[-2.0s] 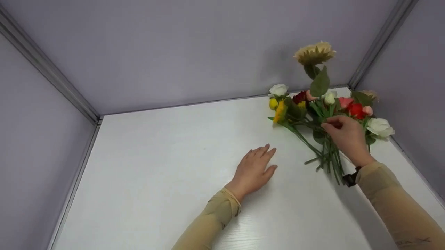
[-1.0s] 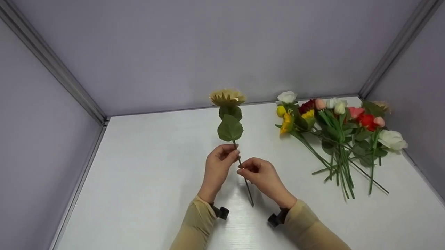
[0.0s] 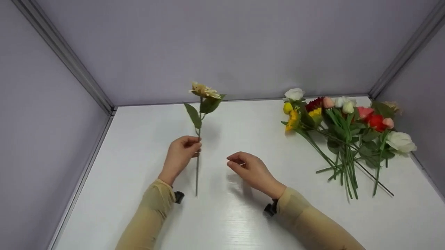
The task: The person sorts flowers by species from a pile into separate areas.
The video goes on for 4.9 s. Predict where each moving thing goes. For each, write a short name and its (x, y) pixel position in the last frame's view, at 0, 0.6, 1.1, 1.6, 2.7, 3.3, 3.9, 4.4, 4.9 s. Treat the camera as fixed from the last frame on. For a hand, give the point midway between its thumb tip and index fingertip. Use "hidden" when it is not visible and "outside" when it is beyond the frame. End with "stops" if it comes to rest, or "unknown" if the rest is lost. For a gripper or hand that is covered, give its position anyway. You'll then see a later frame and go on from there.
beige sunflower: (200, 132) (128, 141) (125, 143) stops
left hand: (202, 142) (129, 147) (125, 149) (124, 145) (288, 184) (319, 193) unknown
right hand: (227, 161) (186, 168) unknown

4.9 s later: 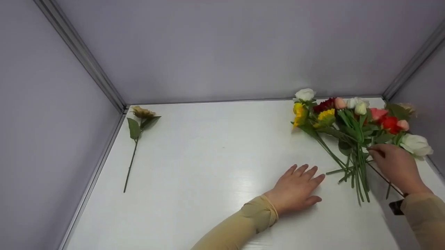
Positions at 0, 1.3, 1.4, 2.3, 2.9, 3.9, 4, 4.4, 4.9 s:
yellow sunflower: (344, 138) (243, 127) (243, 127) (240, 130) (154, 134) (146, 142) stops
left hand: (320, 183) (248, 139) (248, 140) (240, 141) (153, 140) (143, 147) (143, 147) (146, 137) (205, 135)
right hand: (366, 150) (251, 169) (250, 169) (243, 169) (202, 157) unknown

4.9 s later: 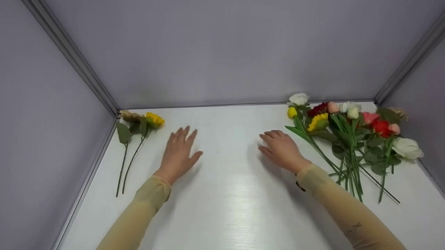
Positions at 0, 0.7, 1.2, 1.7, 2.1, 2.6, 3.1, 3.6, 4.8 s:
yellow tulip: (307, 138) (307, 138) (307, 138) (309, 139) (302, 139) (270, 128) (235, 131) (241, 135) (231, 135)
left hand: (200, 140) (296, 193) (313, 198) unknown
right hand: (260, 141) (328, 159) (331, 164) (331, 165) (325, 163) (287, 158) (249, 169) (246, 176) (240, 169)

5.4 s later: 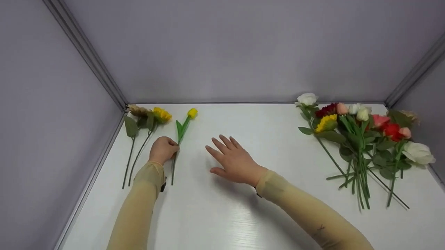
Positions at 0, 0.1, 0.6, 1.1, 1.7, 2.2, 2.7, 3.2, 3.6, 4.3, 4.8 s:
cream white tulip: (361, 148) (361, 148) (361, 148) (361, 148) (361, 148) (363, 150) (375, 148) (308, 137) (267, 138) (251, 133) (249, 136)
left hand: (179, 146) (180, 147) (180, 143) (237, 151) (313, 205) (317, 209) (308, 200) (283, 151) (269, 140) (254, 139) (253, 146)
right hand: (210, 158) (209, 157) (230, 152) (308, 140) (359, 162) (361, 166) (371, 159) (308, 149) (267, 153) (255, 175) (254, 176)

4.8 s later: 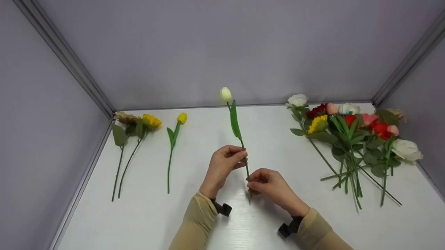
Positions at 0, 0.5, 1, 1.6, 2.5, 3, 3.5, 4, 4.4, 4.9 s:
cream white tulip: (242, 142) (244, 143) (223, 137) (176, 147) stops
white and blue tulip: (349, 140) (349, 140) (349, 140) (349, 140) (349, 140) (349, 140) (349, 140) (349, 140) (353, 144) (362, 135)
left hand: (246, 150) (247, 152) (223, 147) (176, 149) (181, 143) (241, 157) (299, 197) (317, 216) (314, 216) (303, 203)
right hand: (248, 181) (249, 181) (242, 174) (219, 165) (239, 160) (301, 144) (354, 148) (351, 151) (352, 151) (356, 140)

